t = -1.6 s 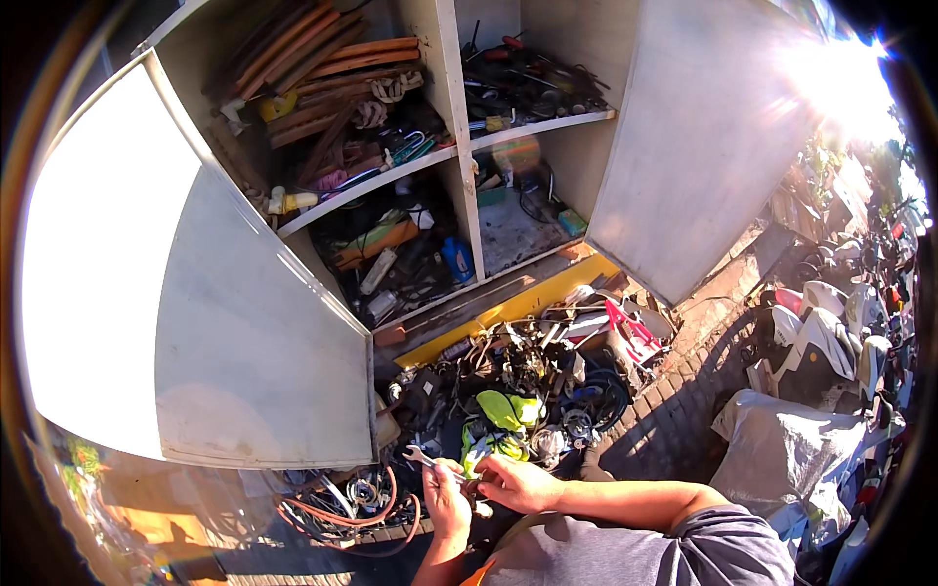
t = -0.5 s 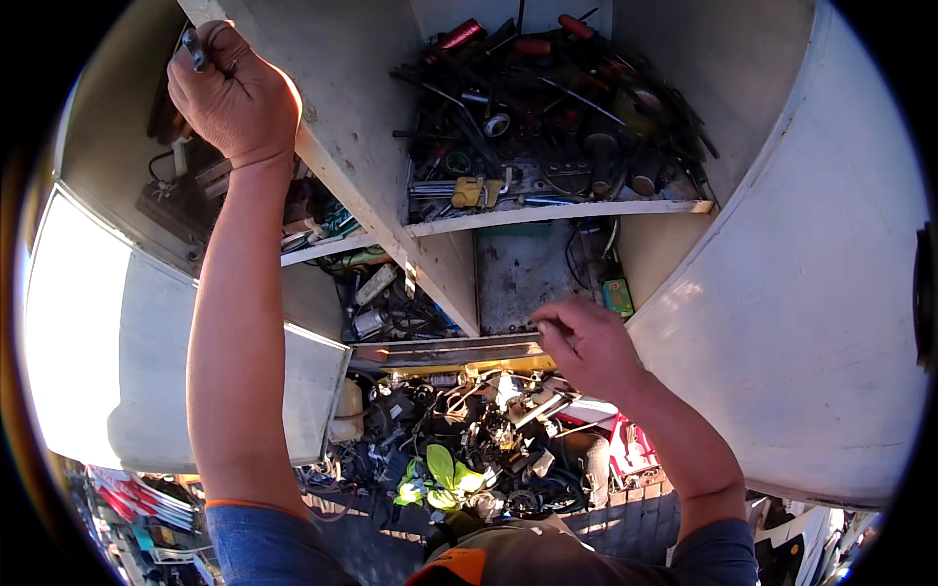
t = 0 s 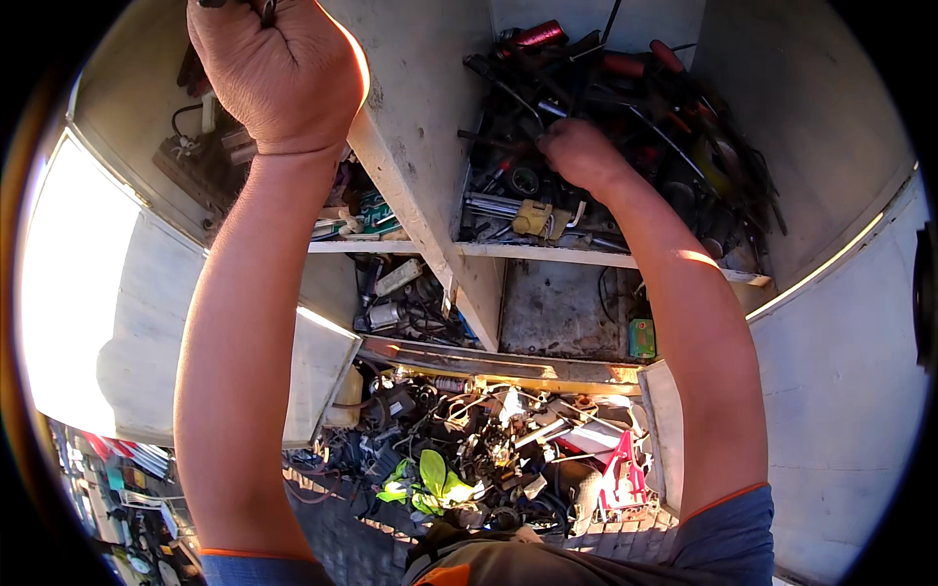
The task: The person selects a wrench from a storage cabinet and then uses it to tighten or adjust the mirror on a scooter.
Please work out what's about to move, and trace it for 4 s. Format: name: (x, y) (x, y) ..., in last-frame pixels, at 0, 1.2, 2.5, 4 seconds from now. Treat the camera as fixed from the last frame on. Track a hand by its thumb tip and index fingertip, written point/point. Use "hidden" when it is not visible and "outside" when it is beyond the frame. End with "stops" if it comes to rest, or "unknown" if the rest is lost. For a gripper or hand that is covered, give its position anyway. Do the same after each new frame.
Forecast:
open-end metal wrench: (217, 4) (192, 38) (211, 37) hidden
right hand: (538, 141)/(548, 149) (551, 176)/(561, 162) (612, 43)/(626, 34) (588, 67)/(599, 50)

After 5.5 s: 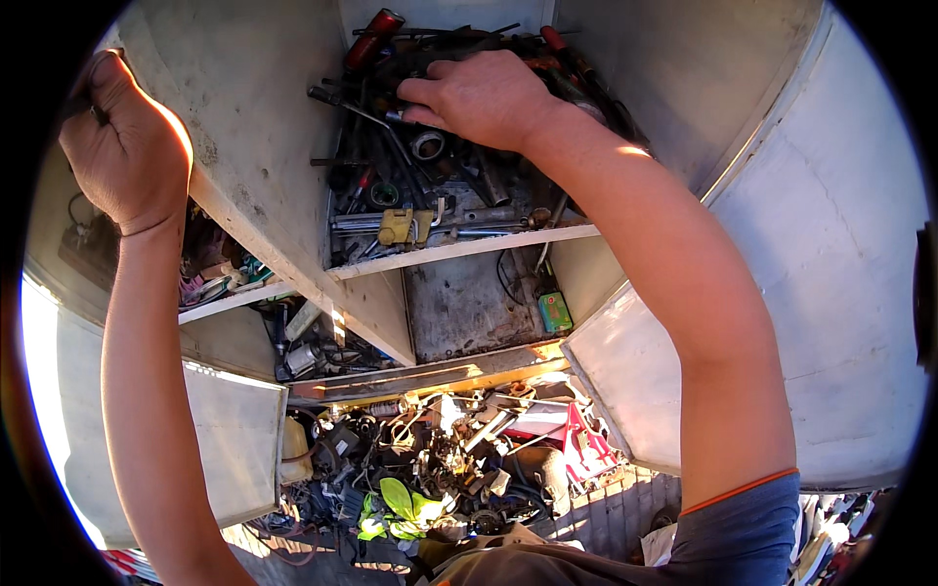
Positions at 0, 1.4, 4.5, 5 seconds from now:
amber-handled screwdriver: hidden hidden (471, 16) (449, 15)
right hand: (413, 112)/(422, 92) (573, 99)/(594, 82) (443, 76)/(472, 46) (417, 82)/(450, 36)

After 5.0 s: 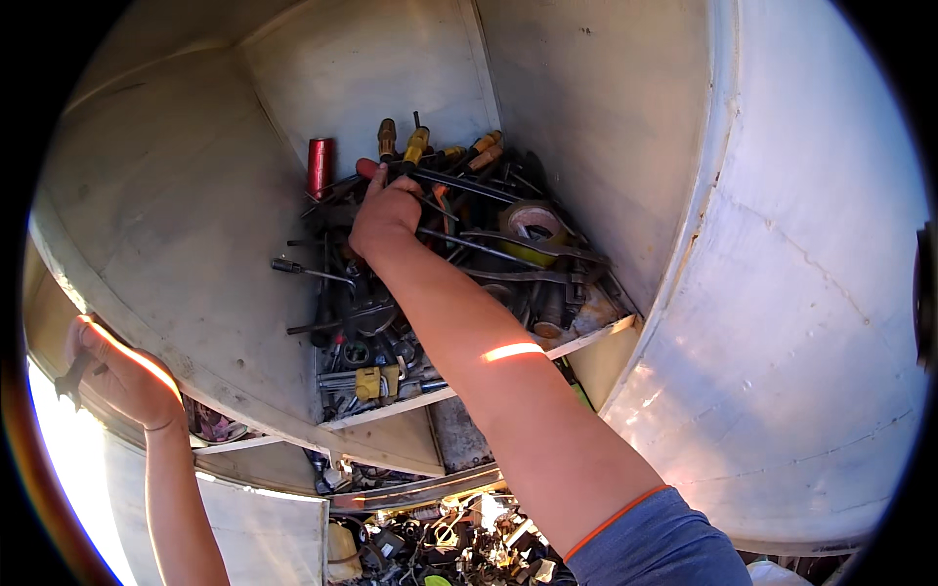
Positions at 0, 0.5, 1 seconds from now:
long yellow-handled screwdriver: (415, 149) (435, 166) (435, 166)
amber-handled screwdriver: (387, 144) (396, 170) (396, 170)
right hand: (374, 222)/(394, 165) (502, 184)/(510, 178) (501, 209)/(509, 197)

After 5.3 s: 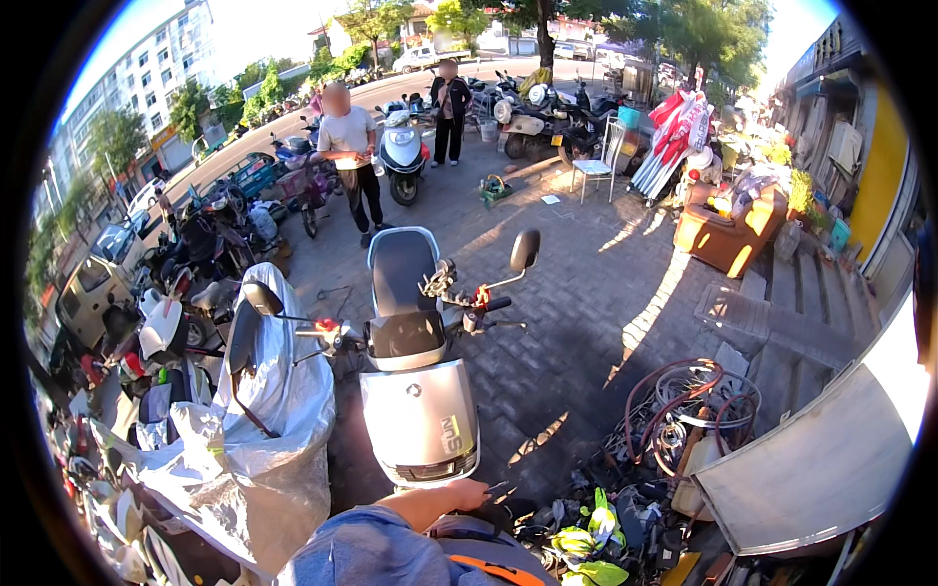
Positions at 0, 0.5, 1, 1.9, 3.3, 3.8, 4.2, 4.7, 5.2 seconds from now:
open-end metal wrench: (497, 491) (480, 491) (475, 485) (520, 474) (552, 502) (505, 529) (515, 534) (530, 515) hidden
left hand: (490, 497)/(482, 495) (480, 499)/(471, 498) (477, 495)/(466, 492) (517, 486)/(506, 480) (546, 510)/(538, 499) (498, 539)/(490, 526) (504, 543)/(496, 531) (521, 523)/(512, 513) (523, 509)/(518, 498)

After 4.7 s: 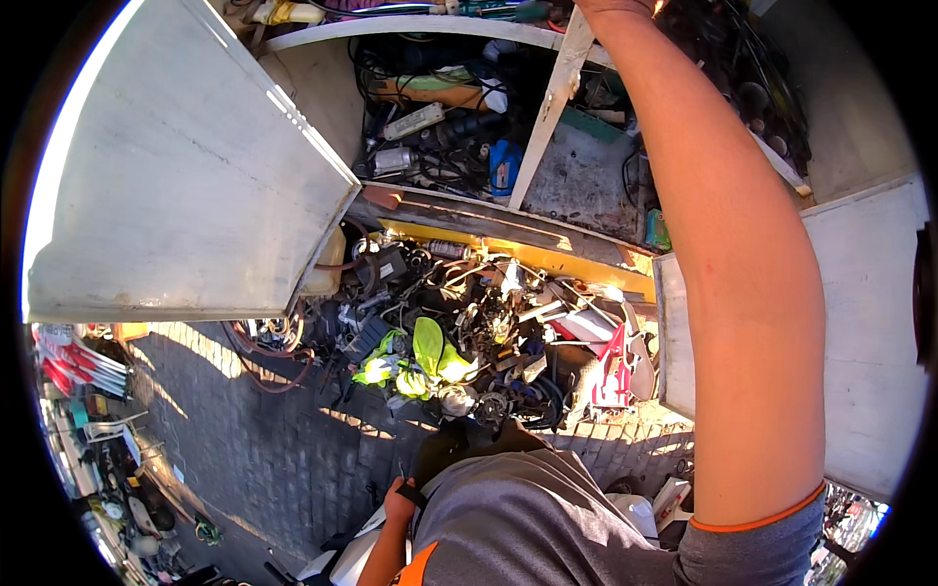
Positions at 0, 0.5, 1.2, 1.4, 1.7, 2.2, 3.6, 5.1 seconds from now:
open-end metal wrench: (402, 472) hidden hidden hidden hidden hidden (423, 521) (427, 524)
left hand: (413, 479)/(410, 486) (399, 482)/(394, 486) (402, 501)/(396, 498) (415, 502)/(411, 497) (423, 501)/(416, 496) (441, 504)/(437, 505) (432, 523)/(445, 522) (430, 524)/(454, 531)
right hand: outside outside (577, 452)/(578, 449) (591, 448)/(592, 445) (563, 421)/(563, 413) (574, 402)/(573, 399) (525, 376)/(523, 362) (537, 405)/(545, 394)

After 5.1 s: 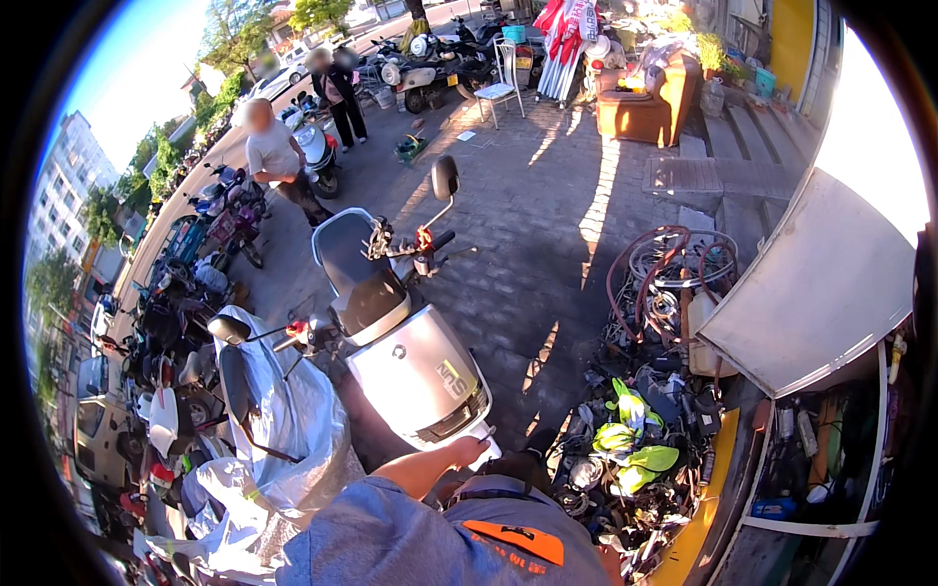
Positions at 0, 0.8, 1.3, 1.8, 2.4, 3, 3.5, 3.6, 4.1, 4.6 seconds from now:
open-end metal wrench: (488, 437) (490, 434) (499, 433) (492, 433) (516, 427) (556, 393) (586, 400) (599, 407) (602, 458) (847, 500)
left hand: (491, 441)/(472, 460) (495, 442)/(476, 454) (500, 442)/(483, 456) (494, 441)/(474, 454) (513, 437)/(497, 441) (557, 398)/(538, 401) (582, 405)/(564, 409) (594, 411)/(576, 416) (594, 470)/(602, 458) (843, 511)/(832, 512)
right hand: (594, 547)/(597, 552) (592, 554)/(590, 563) (588, 553)/(591, 556) (590, 552)/(585, 556) (554, 575)/(562, 574) (572, 560)/(565, 562) outside outside unknown

